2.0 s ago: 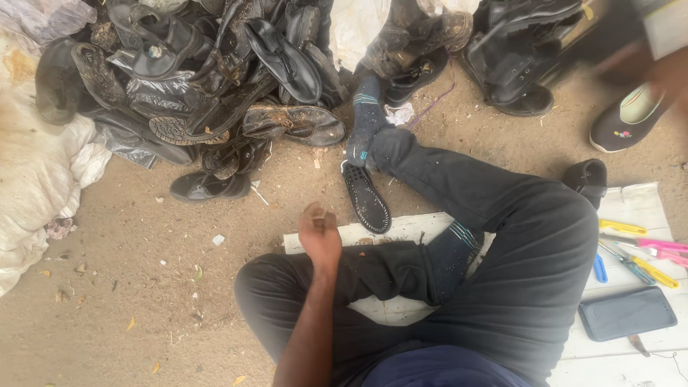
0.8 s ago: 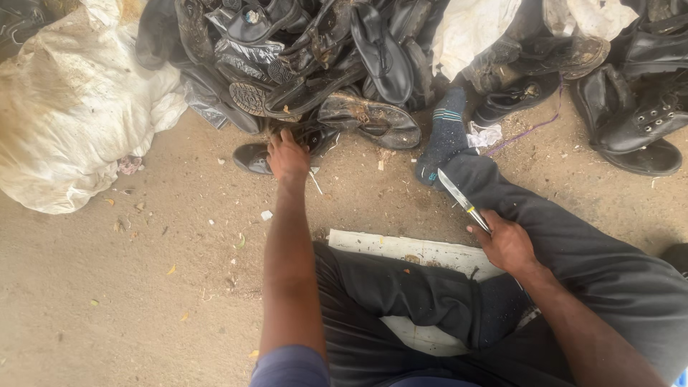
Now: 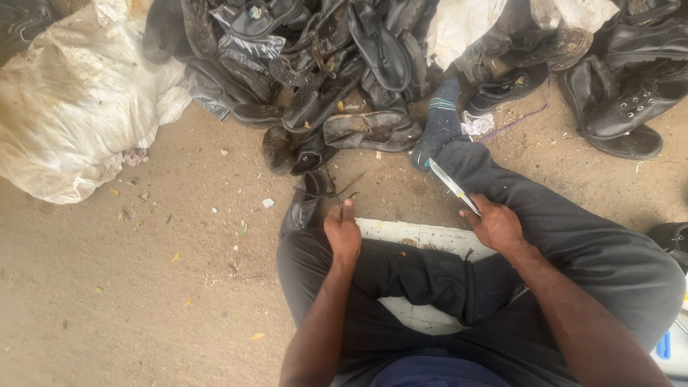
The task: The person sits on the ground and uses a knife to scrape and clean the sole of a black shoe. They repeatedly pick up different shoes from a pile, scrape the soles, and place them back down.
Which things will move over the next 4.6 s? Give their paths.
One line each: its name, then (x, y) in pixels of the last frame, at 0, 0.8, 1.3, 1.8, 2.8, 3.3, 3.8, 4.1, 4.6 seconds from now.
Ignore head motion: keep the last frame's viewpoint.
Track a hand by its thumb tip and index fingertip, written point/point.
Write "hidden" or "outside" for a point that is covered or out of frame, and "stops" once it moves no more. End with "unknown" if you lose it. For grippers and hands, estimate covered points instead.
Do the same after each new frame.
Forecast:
knife with yellow and black handle: (459, 191) (396, 194) (321, 161) (395, 105) (318, 156) (474, 173) (443, 217) (439, 222) (413, 193)
black lace-up shoe with loose laces: (306, 202) (301, 199) (295, 220) (309, 208) stops
dusty black strap shoe (upper): (372, 130) (372, 130) (372, 130) (372, 130) (372, 130) (368, 149) (377, 191) (387, 192) (390, 187)
left hand: (348, 199)/(354, 212) (323, 183)/(321, 185) (310, 176)/(311, 183) (314, 170)/(314, 173) (305, 173)/(312, 181) (350, 176)/(344, 172) (383, 208)/(379, 193) (400, 204)/(399, 194) (395, 198)/(396, 195)
right hand: (462, 211)/(473, 197) (406, 202)/(407, 201) (325, 168)/(334, 174) (408, 136)/(413, 146) (332, 164)/(338, 169) (482, 192)/(478, 196) (443, 239)/(447, 241) (442, 238)/(448, 233) (415, 208)/(421, 206)

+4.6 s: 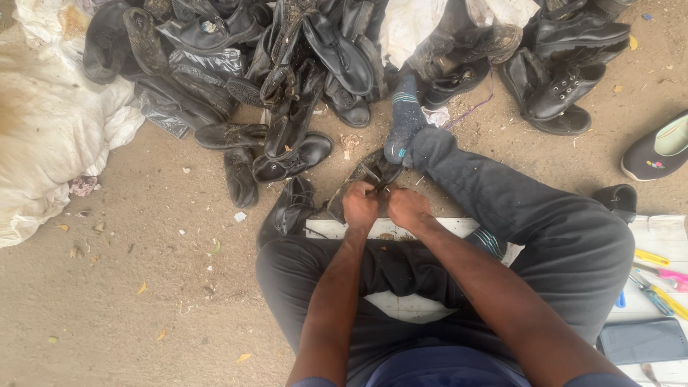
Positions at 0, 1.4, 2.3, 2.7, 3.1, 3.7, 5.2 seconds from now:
knife with yellow and black handle: (387, 185) (372, 202) (415, 213) (422, 214) (397, 205) (404, 218) (413, 245)
dusty black strap shoe (upper): (365, 181) (367, 172) (367, 180) (382, 171) (383, 182) (387, 185) (420, 196)
left hand: (371, 191)/(371, 188) (362, 178)/(357, 176) (367, 202)/(366, 200) (390, 192)/(385, 197) (387, 192)/(389, 195) (389, 194)/(390, 193) (402, 229)/(417, 218)
right hand: (390, 198)/(395, 196) (374, 214)/(372, 223) (416, 226)/(415, 221) (423, 225)/(422, 220) (397, 212)/(398, 215) (406, 231)/(407, 236) (413, 254)/(408, 260)

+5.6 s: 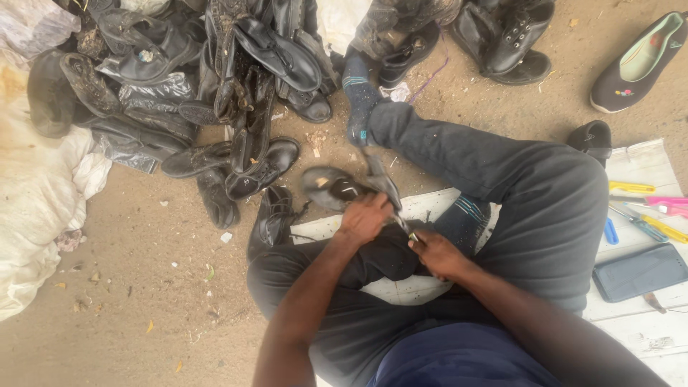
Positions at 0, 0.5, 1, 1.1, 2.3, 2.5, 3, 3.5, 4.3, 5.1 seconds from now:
knife with yellow and black handle: (405, 227) (390, 190) (385, 193) (382, 192) (373, 207) (376, 197) (378, 187) (371, 197) (364, 220) (376, 187)
dusty black strap shoe (upper): (349, 189) (328, 187) (328, 189) (328, 192) (326, 186) (330, 179) (328, 179) (328, 182) (330, 182) (352, 160)
left hand: (385, 215)/(386, 208) (371, 175)/(366, 168) (369, 173)/(365, 166) (366, 171)/(363, 166) (352, 181)/(346, 171) (358, 171)/(350, 165) (354, 168)/(347, 165) (355, 170)/(350, 167) (339, 171)/(338, 168) (368, 184)/(364, 182)
right hand: (410, 240)/(411, 246) (395, 193)/(399, 204) (391, 198)/(391, 205) (388, 195)/(389, 204) (377, 214)/(382, 218) (380, 208)/(385, 211) (379, 200)/(384, 198) (374, 207)/(378, 202) (367, 223)/(369, 221) (381, 194)/(382, 194)

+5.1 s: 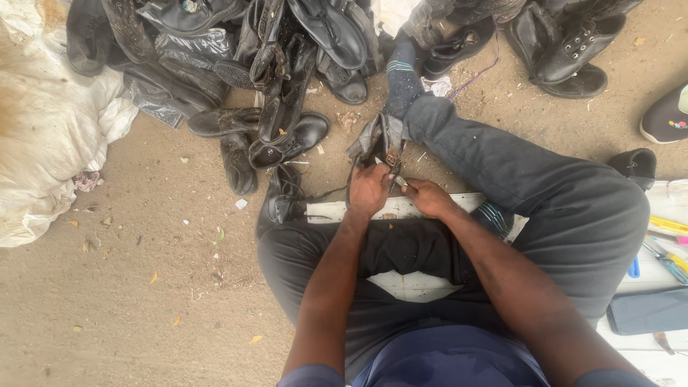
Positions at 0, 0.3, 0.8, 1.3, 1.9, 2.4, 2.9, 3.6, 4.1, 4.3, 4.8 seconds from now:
knife with yellow and black handle: (397, 180) (401, 194) (399, 217) (394, 233) (380, 216) (392, 212) (420, 209) (398, 210) (396, 225) (413, 191) (389, 186)
dusty black strap shoe (upper): (376, 148) (377, 147) (383, 148) (386, 151) (369, 145) (363, 161) (367, 173) (355, 185) (345, 193) (338, 199) (335, 203)
left hand: (389, 175)/(386, 173) (389, 171)/(385, 169) (391, 167)/(390, 167) (381, 161)/(378, 160) (377, 156)/(363, 152) (370, 182)/(361, 192) (408, 182)/(410, 188) (388, 187)/(385, 195) (390, 172)/(376, 158) (377, 174)/(372, 172) (376, 173)/(370, 176)
right hand: (401, 187)/(402, 187) (405, 203)/(408, 204) (403, 226)/(405, 220) (397, 244)/(399, 251) (381, 228)/(376, 231) (394, 221)/(393, 228) (420, 222)/(418, 230) (395, 226)/(392, 232) (397, 236)/(401, 235) (413, 208)/(417, 195) (399, 201)/(397, 183)

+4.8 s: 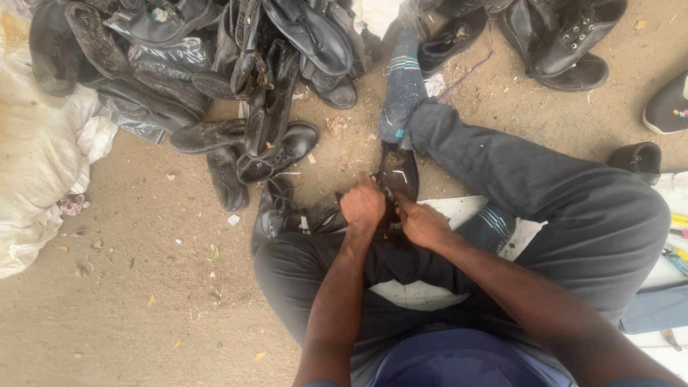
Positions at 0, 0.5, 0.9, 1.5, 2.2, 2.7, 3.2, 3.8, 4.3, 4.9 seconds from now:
knife with yellow and black handle: (388, 195) (383, 211) (424, 225) (437, 201) (425, 184) (433, 205) (429, 201) (419, 199) (412, 193) (538, 26)
dusty black strap shoe (upper): (333, 214) (330, 220) (342, 243) (339, 201) (351, 190) (349, 190) (350, 191) (346, 195) (283, 182) (442, 75)
left hand: (374, 181)/(367, 184) (365, 202)/(357, 199) (364, 227)/(358, 225) (324, 193)/(314, 190) (411, 218)/(384, 165) (409, 214)/(388, 165) (410, 206)/(384, 174) (373, 201)/(368, 177) (271, 195)/(268, 173) (342, 224)/(326, 215)
right hand: (398, 210)/(396, 190) (404, 225)/(396, 210) (444, 237)/(431, 219) (447, 212)/(446, 205) (435, 199)/(434, 189) (446, 214)/(442, 210) (441, 212)/(439, 201) (429, 212)/(427, 199) (419, 214)/(419, 194) (404, 140)/(409, 125)

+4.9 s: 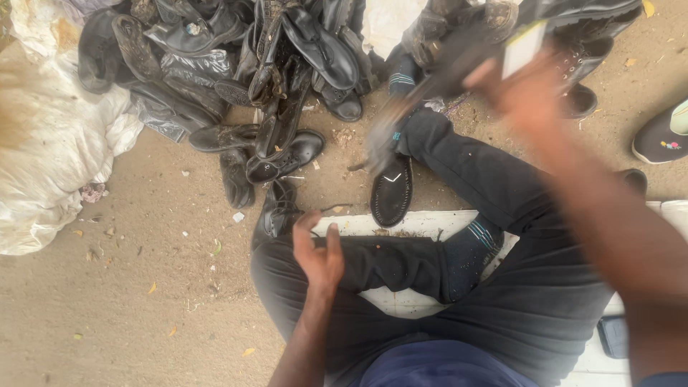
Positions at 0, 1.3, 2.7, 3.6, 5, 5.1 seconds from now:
knife with yellow and black handle: (521, 52) (424, 177) (441, 163) (429, 170) (381, 192) (382, 193)
black leather shoe: (284, 108) (279, 91) (357, 211) (351, 185) stops
left hand: (338, 225)/(323, 215) (282, 125)/(267, 113) (385, 201)/(396, 196) (359, 187)/(353, 180) (365, 187)/(359, 184) (366, 188)/(360, 186)
right hand: (400, 150)/(404, 136) (434, 196)/(441, 192) (440, 188)/(442, 179) (437, 190)/(439, 186) (399, 217)/(393, 191) (400, 219)/(395, 192)

